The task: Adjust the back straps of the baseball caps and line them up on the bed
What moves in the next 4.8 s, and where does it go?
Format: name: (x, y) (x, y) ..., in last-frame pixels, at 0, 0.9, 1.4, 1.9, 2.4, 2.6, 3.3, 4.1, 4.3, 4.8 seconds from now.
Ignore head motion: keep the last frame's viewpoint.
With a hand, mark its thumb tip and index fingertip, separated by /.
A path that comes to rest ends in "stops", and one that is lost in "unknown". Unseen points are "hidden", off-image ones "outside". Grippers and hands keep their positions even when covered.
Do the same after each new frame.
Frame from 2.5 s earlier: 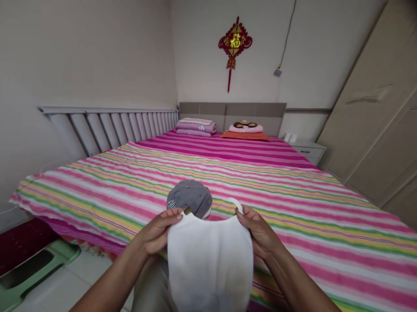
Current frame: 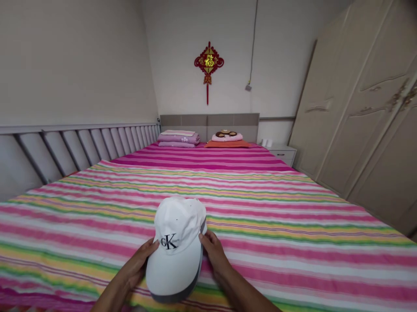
white CK baseball cap: (176, 243) (182, 241) (182, 242) (182, 242) (182, 242) (182, 242) (182, 241) (187, 235) (204, 248) (233, 284)
left hand: (162, 242)/(167, 234) (166, 241)/(170, 235) (156, 287)/(156, 293) (216, 286)/outside (226, 244)/(223, 280) (225, 244)/(223, 280) (154, 261)/(148, 258) (165, 279)/(165, 251) (177, 293)/(177, 267) outside/(201, 299)

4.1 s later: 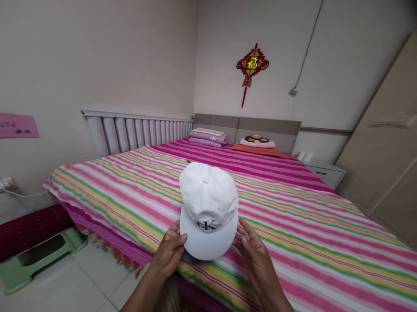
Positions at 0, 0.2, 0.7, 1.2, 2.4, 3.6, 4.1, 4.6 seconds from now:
white CK baseball cap: (208, 211) (221, 225) (240, 257) (245, 283) (234, 294) (232, 291) (238, 298) outside
left hand: (189, 235)/(189, 218) (195, 248)/(196, 232) (206, 277)/(212, 261) (206, 235)/(221, 237) (204, 245)/(217, 255) (208, 234)/(221, 249) (213, 237)/(228, 250) (210, 269)/(229, 265)
right hand: (243, 233)/(239, 218) (248, 243)/(243, 226) (274, 260)/(265, 247) (287, 289)/(277, 267) (272, 283)/(259, 268) (277, 278)/(260, 270) unknown

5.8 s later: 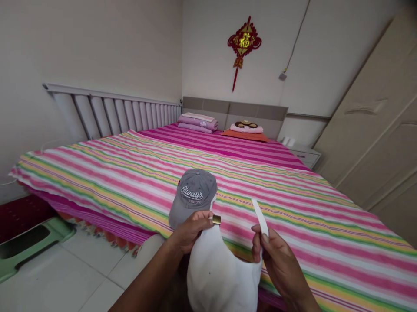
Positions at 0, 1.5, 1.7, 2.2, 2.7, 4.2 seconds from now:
white CK baseball cap: (222, 277) (222, 291) (222, 291) (221, 288) (220, 294) (218, 301)
left hand: (217, 223)/(215, 225) (218, 231)/(222, 229) (219, 233)/(222, 230) (220, 237)/(221, 229) (222, 244)/(223, 233) (220, 251)/(221, 241)
right hand: (263, 234)/(254, 234) (239, 233)/(244, 249) (238, 234)/(245, 251) (234, 235)/(241, 253) (233, 240)/(239, 256) unknown

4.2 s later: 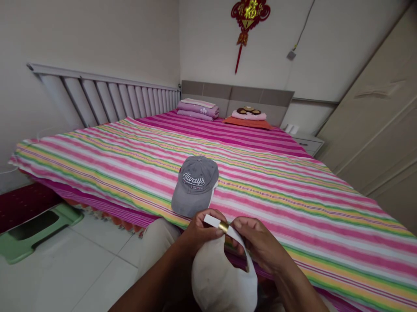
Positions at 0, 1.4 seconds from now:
left hand: (223, 232)/(224, 223) (223, 220)/(218, 227)

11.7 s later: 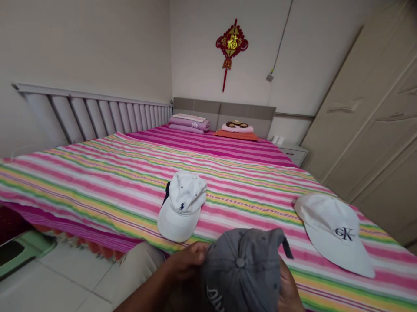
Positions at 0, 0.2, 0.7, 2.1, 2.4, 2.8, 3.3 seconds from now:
gray 'Always' baseball cap: (242, 270) (239, 264) (236, 275) (229, 293) (229, 295) (227, 295) (224, 296)
left hand: (203, 255)/(221, 255) (203, 238)/(213, 230) (208, 244)/(216, 237) (239, 256)/(237, 245) (241, 260)/(237, 245) (232, 251)/(233, 238) (232, 251)/(232, 238)
right hand: (267, 248)/(258, 251) (271, 257)/(267, 256) (274, 271)/(271, 253) (241, 248)/(243, 261) (241, 246)/(240, 259) (246, 245)/(245, 260) (239, 247)/(243, 266)

